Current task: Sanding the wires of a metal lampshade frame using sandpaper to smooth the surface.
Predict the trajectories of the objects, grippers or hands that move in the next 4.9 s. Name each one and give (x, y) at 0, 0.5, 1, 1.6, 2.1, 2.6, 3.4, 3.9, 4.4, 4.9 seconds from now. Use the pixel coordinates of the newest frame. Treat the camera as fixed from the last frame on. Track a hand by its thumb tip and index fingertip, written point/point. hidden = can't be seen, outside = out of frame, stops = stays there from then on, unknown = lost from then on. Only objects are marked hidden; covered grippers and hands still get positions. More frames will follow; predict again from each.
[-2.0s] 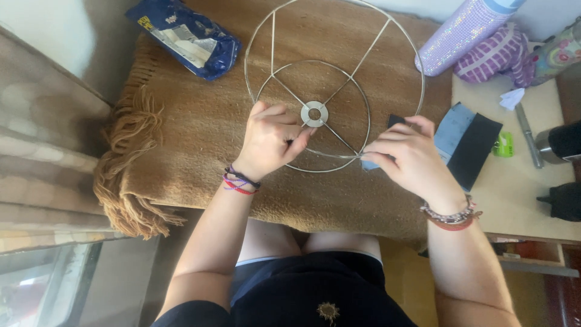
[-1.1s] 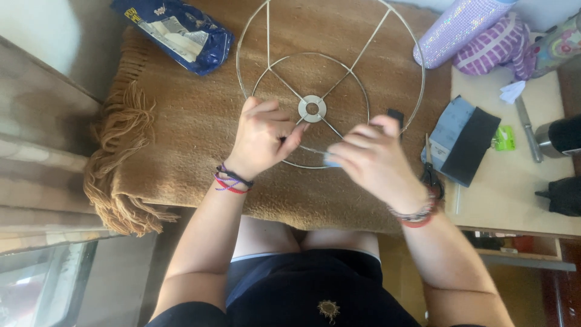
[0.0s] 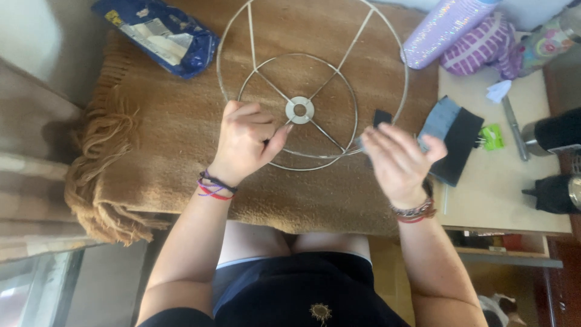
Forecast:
metal wire lampshade frame: (309, 84) (307, 93) (307, 93) (307, 93) (307, 93) (307, 93) (309, 103) (309, 131) (294, 130) (285, 128)
small folded blue-grey sandpaper piece: (361, 143) (380, 175) (348, 199) (339, 197) (329, 203) (338, 198) (413, 161) (357, 158) (338, 155) (302, 173)
left hand: (292, 128)/(270, 148) (355, 182)/(358, 143) (347, 196)/(343, 173) (326, 189)/(327, 185) (331, 197)/(326, 189) (337, 192)/(330, 196) (348, 157)/(345, 151) (342, 174)/(346, 163) (309, 178)/(312, 168) (286, 181)/(288, 176)
right hand: (363, 147)/(359, 148) (389, 171)/(379, 162) (367, 197)/(335, 178) (354, 199)/(349, 201) (358, 195)/(348, 197) (344, 208)/(344, 183) (413, 158)/(411, 151) (367, 156)/(355, 155) (349, 146)/(341, 148) (321, 161)/(317, 158)

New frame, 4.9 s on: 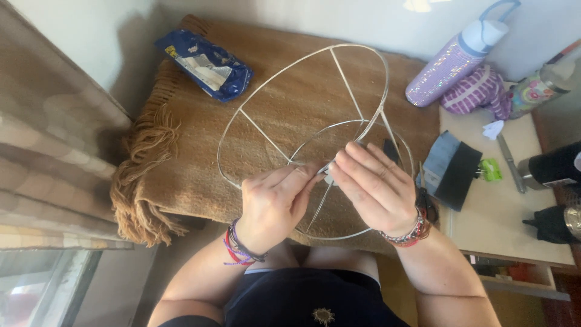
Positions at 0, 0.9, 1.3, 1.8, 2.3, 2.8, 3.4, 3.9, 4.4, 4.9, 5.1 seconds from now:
metal wire lampshade frame: (314, 138) (320, 140) (322, 142) (321, 140) (326, 142) (324, 140) (326, 135) (330, 139) (324, 133) (345, 132) (342, 139)
small folded blue-grey sandpaper piece: (334, 167) (333, 160) (368, 135) (361, 140) (377, 139) (366, 148) (354, 156) (371, 148) (398, 145) (424, 142) (388, 169)
left hand: (320, 174)/(321, 170) (322, 179)/(321, 177) (327, 181)/(326, 178) (325, 183)/(323, 182) (333, 184)/(334, 180) (329, 183)/(331, 177) (335, 182)/(335, 177) (342, 185)/(343, 177) (323, 182)/(325, 174) (292, 121)/(293, 122) (300, 97)/(307, 92)
right hand: (350, 159)/(348, 154) (344, 157)/(338, 160) (363, 156)/(355, 149) (361, 155)/(347, 151) (374, 153)/(363, 149) (370, 162)/(357, 155) (366, 172)/(349, 164) (379, 159)/(365, 153) (379, 159)/(361, 150) (434, 157)/(435, 139) (394, 179)/(391, 163)

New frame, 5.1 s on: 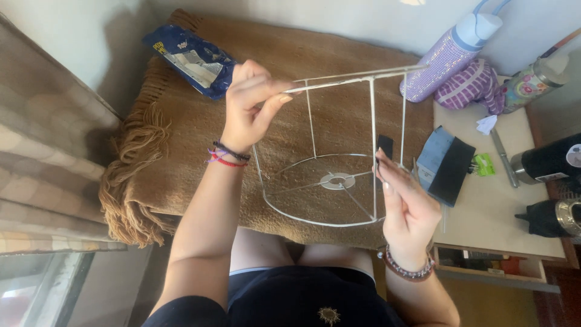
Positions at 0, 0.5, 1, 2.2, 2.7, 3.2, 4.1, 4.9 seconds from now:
metal wire lampshade frame: (334, 138) (338, 140) (357, 99) (334, 109) (340, 112) (338, 108) (333, 105) (334, 102)
small folded blue-grey sandpaper piece: (379, 169) (394, 167) (404, 166) (334, 188) (336, 196) (308, 190) (311, 187) (314, 184)
left hand: (289, 96)/(296, 91) (296, 90)/(311, 80) (272, 117)/(275, 100) (248, 148)/(260, 157) (254, 147)/(266, 169) (251, 145)/(264, 169) (247, 143)/(258, 166) (247, 139)/(259, 163)
right hand: (385, 179)/(382, 163) (405, 177)/(392, 162) (408, 171)/(403, 154) (355, 193)/(343, 179) (342, 201)/(331, 189) (322, 194)/(308, 182) (325, 191)/(309, 180) (328, 192)/(312, 180)

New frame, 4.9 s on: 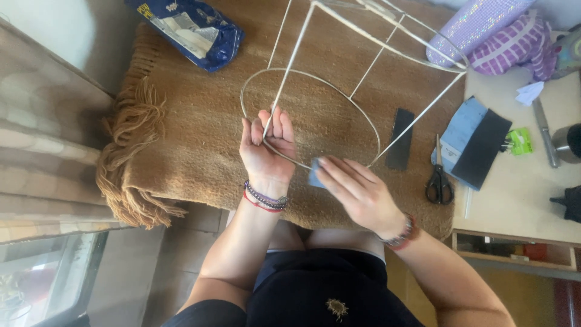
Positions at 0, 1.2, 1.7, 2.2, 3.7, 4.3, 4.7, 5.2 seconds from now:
metal wire lampshade frame: (343, 73) (369, 76) (371, 72) (357, 72) (306, 71) (309, 72) (309, 62) (297, 37)
small folded blue-grey sandpaper piece: (317, 174) (307, 166) (342, 163) (343, 175) (326, 164) (344, 151) (356, 141) (350, 112)
left hand: (244, 119)/(257, 147) (276, 114)/(293, 137) (273, 113)/(301, 111) (304, 126)/(295, 113) (306, 119)/(304, 151) (307, 119)/(306, 151) (303, 103)/(304, 141) (279, 59)/(290, 103)
right hand: (332, 182)/(314, 169) (320, 180)/(308, 166) (352, 172)/(339, 156) (341, 179)/(336, 174) (341, 175)/(330, 166) (344, 171)/(331, 160) (358, 155)/(347, 145) (349, 133)/(337, 124)

